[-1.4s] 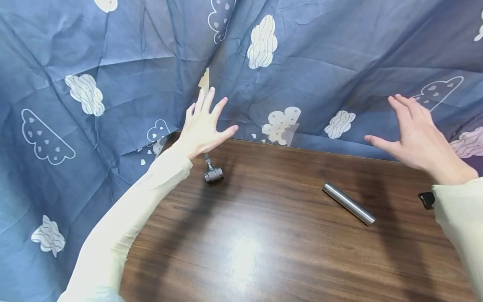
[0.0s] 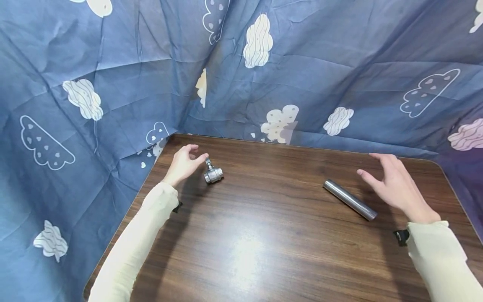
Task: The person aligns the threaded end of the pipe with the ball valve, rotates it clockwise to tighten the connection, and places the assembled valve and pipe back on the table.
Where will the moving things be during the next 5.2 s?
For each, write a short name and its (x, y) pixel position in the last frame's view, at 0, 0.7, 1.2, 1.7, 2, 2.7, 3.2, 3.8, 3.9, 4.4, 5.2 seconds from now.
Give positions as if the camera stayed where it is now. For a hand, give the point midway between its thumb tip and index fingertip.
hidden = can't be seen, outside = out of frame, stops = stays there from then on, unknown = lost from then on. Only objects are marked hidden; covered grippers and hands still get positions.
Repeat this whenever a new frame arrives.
threaded steel pipe: (350, 200) (350, 200) (349, 199) (348, 197) (347, 197) (346, 197) (347, 196) (347, 198) (346, 197) (348, 195) (352, 190)
left hand: (211, 151) (215, 169) (218, 172) (221, 173) (222, 174) (224, 176) (225, 175) (225, 175) (225, 174) (225, 174) (222, 170)
right hand: (373, 163) (364, 185) (359, 194) (357, 198) (357, 199) (356, 201) (356, 203) (357, 202) (357, 202) (358, 200) (361, 193)

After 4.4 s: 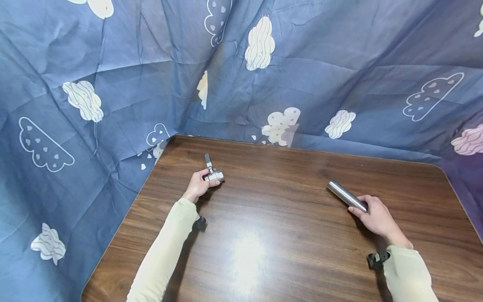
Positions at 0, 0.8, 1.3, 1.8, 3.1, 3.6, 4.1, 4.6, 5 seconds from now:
metal ball valve with lever handle: (214, 174) (210, 171) (208, 165) (208, 162) (215, 158) (228, 161) (236, 164) (241, 165) (244, 165)
threaded steel pipe: (350, 199) (354, 194) (361, 189) (373, 180) (372, 177) (353, 177) (334, 174) (327, 171) (327, 171)
left hand: (225, 176) (222, 172) (220, 166) (219, 162) (224, 161) (237, 163) (245, 166) (250, 165) (253, 166)
right hand: (360, 203) (363, 197) (369, 193) (383, 190) (384, 186) (367, 184) (351, 181) (345, 177) (345, 177)

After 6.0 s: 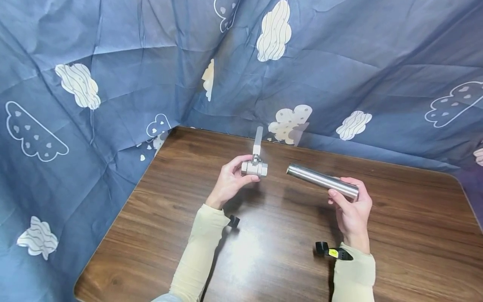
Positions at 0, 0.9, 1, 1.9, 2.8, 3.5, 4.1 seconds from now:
metal ball valve with lever handle: (255, 165) (262, 169) (262, 169) stops
threaded steel pipe: (322, 180) (314, 183) stops
left hand: (264, 167) (270, 171) (271, 172) stops
right hand: (344, 186) (334, 189) (334, 189) (332, 189) (335, 185) stops

